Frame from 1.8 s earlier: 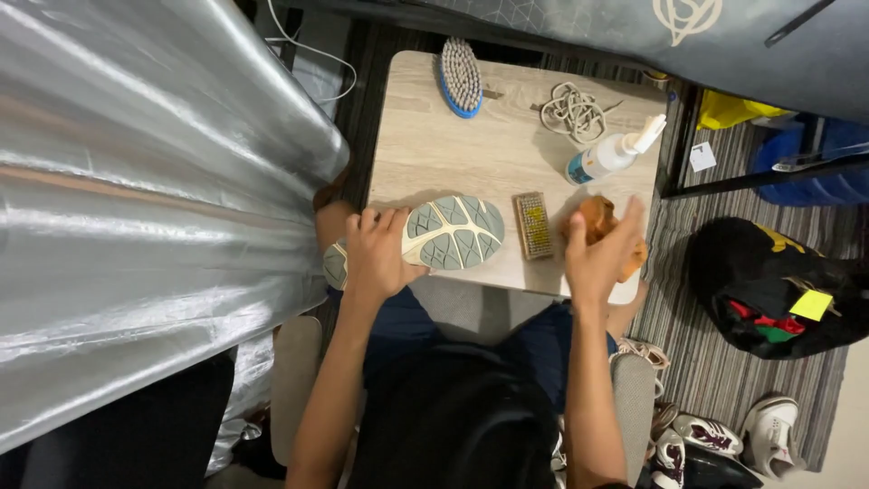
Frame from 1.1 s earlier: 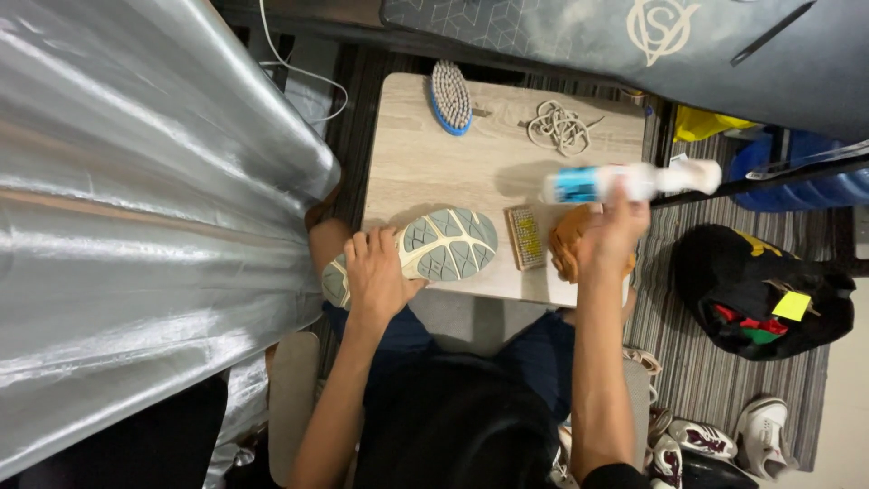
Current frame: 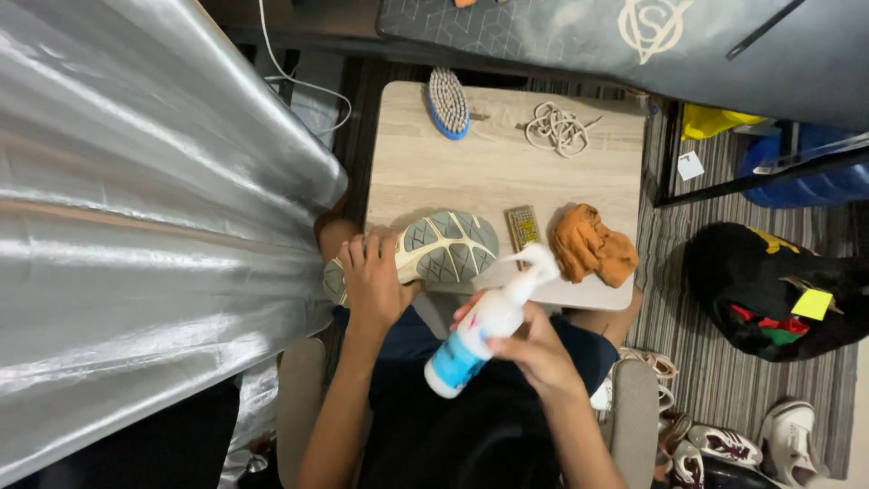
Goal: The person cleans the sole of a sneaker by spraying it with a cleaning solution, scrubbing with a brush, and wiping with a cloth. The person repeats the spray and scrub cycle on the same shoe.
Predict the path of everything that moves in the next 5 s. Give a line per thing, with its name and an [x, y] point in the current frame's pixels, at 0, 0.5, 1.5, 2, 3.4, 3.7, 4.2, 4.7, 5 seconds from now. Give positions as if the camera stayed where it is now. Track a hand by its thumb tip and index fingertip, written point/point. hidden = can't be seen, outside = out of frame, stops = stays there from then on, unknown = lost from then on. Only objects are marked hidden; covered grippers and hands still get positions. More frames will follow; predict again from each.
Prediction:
sneaker with grey and cream sole: [409, 254] [407, 254] [408, 258] [408, 259] [406, 224] stops
white spray bottle with blue label: [486, 326] [538, 304] [506, 330] [500, 338] [505, 315] [508, 308] [494, 298] [494, 295] [481, 278]
left hand: [423, 283]/[395, 240] [418, 284]/[394, 232] [423, 288]/[394, 236] [424, 290]/[395, 237] [419, 257]/[392, 204] stops
right hand: [478, 351]/[466, 298] [517, 298]/[545, 244] [481, 333]/[487, 281] [476, 333]/[474, 292] [475, 304]/[487, 263] [476, 298]/[488, 258] [463, 292]/[475, 255] [468, 289]/[481, 256] [456, 272]/[467, 239]

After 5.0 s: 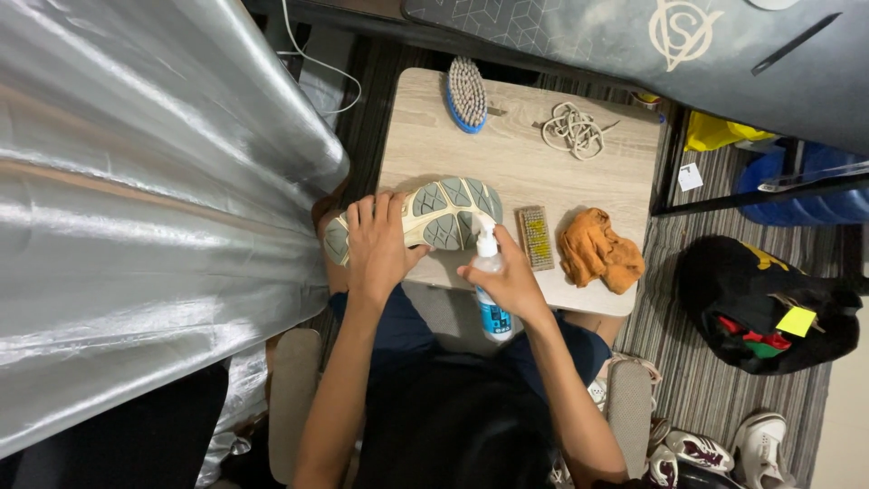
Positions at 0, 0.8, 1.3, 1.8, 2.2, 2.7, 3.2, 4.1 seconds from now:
sneaker with grey and cream sole: [413, 220] [413, 222] [417, 221] [426, 247] [418, 245] [432, 245] [440, 255] [441, 250]
white spray bottle with blue label: [490, 283] [482, 269] [611, 180] [629, 188] [600, 206] stops
rectangular wooden scrub brush: [535, 238] [535, 238] [535, 238] [535, 238] [535, 238] [547, 274] [513, 273] [503, 236]
left hand: [424, 251]/[402, 197] [426, 255]/[403, 199] [427, 254]/[407, 199] [439, 281]/[416, 223] [432, 279]/[408, 228] [445, 280]/[424, 225] [449, 287]/[441, 226] [448, 284]/[437, 233]
right hand: [460, 271]/[473, 240] [455, 259]/[472, 226] [577, 159]/[615, 144] [578, 167]/[678, 160] [513, 283]/[565, 265] [531, 290]/[578, 284] [492, 266]/[512, 256] [483, 225]/[498, 208]

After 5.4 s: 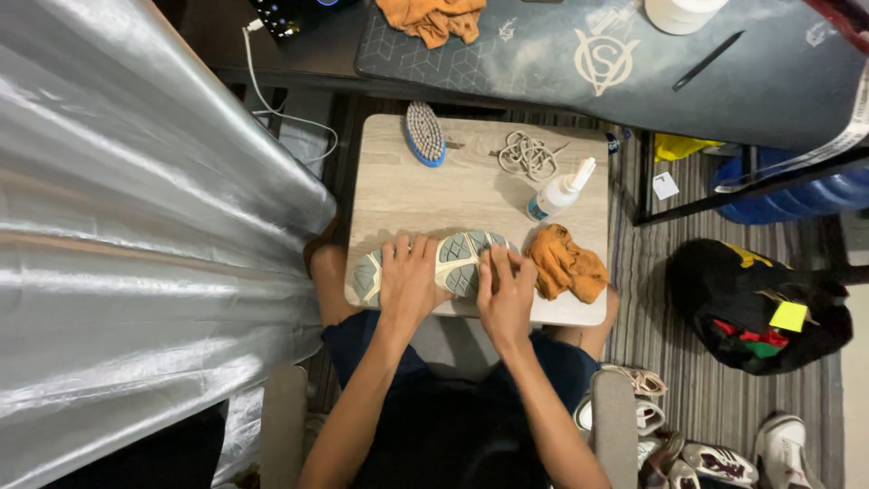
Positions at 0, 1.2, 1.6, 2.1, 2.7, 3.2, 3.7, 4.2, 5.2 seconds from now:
rectangular wooden scrub brush: [501, 272] [494, 272] [493, 285] [499, 302] [498, 263] [494, 269] [499, 313] [496, 259] [500, 285]
right hand: [484, 264]/[493, 249] [478, 266]/[489, 250] [477, 279]/[490, 263] [482, 302]/[492, 284] [483, 263]/[494, 244] [479, 265]/[488, 251] [480, 313]/[492, 296] [479, 255]/[491, 238] [483, 283]/[493, 266]

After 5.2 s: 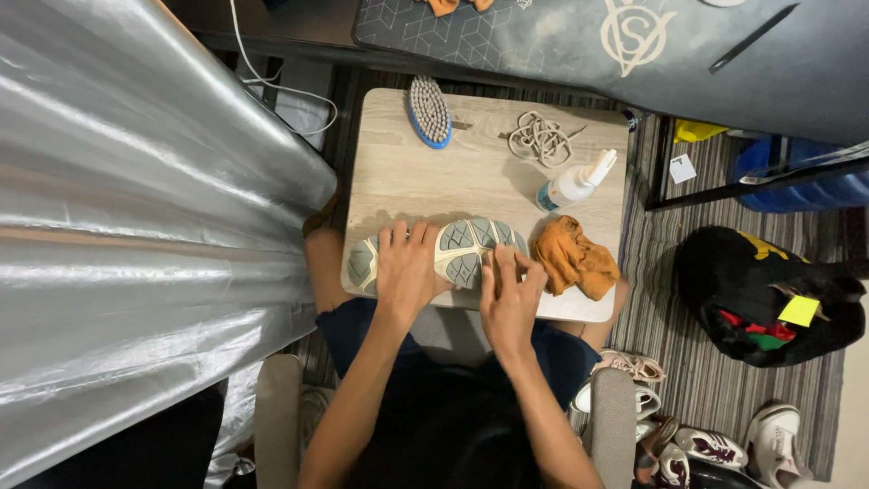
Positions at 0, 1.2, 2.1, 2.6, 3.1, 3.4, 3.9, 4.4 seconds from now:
rectangular wooden scrub brush: [506, 272] [520, 251] [509, 253] [504, 251] [485, 224] [504, 268] [500, 221] [506, 246]
right hand: [488, 268]/[499, 251] [499, 263]/[498, 242] [488, 263]/[486, 244] [483, 255]/[482, 234] [465, 222]/[472, 207] [488, 262]/[497, 249] [482, 214]/[491, 200] [490, 239]/[500, 226]

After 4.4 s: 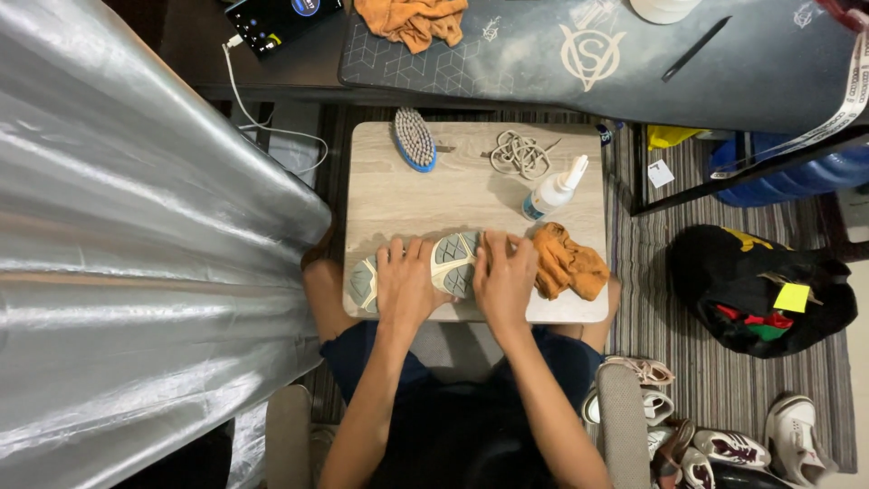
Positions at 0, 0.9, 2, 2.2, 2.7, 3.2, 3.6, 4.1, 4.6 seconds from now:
rectangular wooden scrub brush: [497, 254] [507, 268] [507, 273] [504, 273] [501, 250] [492, 245] [492, 257] [484, 240] [498, 275]
right hand: [481, 249]/[489, 236] [490, 264]/[499, 250] [491, 270]/[499, 253] [489, 269]/[497, 252] [484, 245]/[492, 234] [477, 241]/[484, 228] [475, 254]/[482, 237] [467, 237]/[474, 223] [483, 273]/[489, 259]

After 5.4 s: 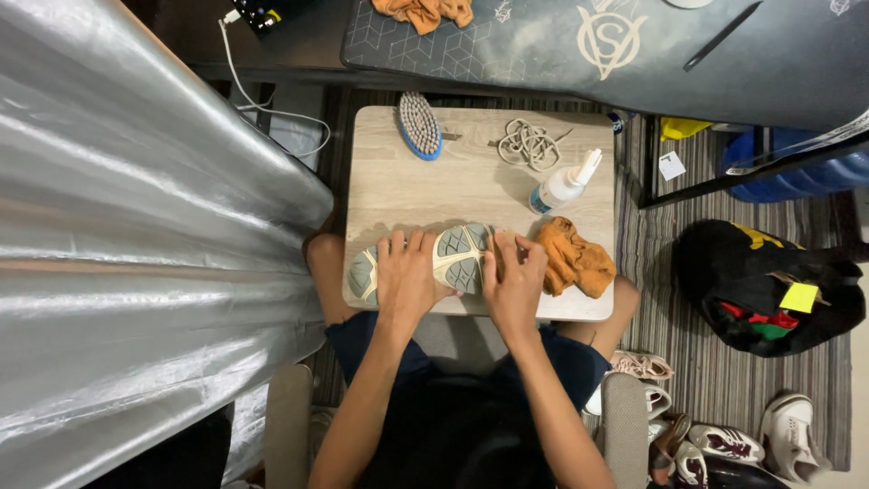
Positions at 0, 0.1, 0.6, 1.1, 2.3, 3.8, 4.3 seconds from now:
rectangular wooden scrub brush: [505, 254] [509, 259] [505, 232] [506, 247] [516, 276] [510, 261] [515, 258]
right hand: [492, 253]/[498, 239] [493, 258]/[501, 241] [487, 229]/[495, 214] [488, 245]/[496, 231] [498, 275]/[505, 259] [496, 272]/[489, 258] [501, 270]/[494, 256]

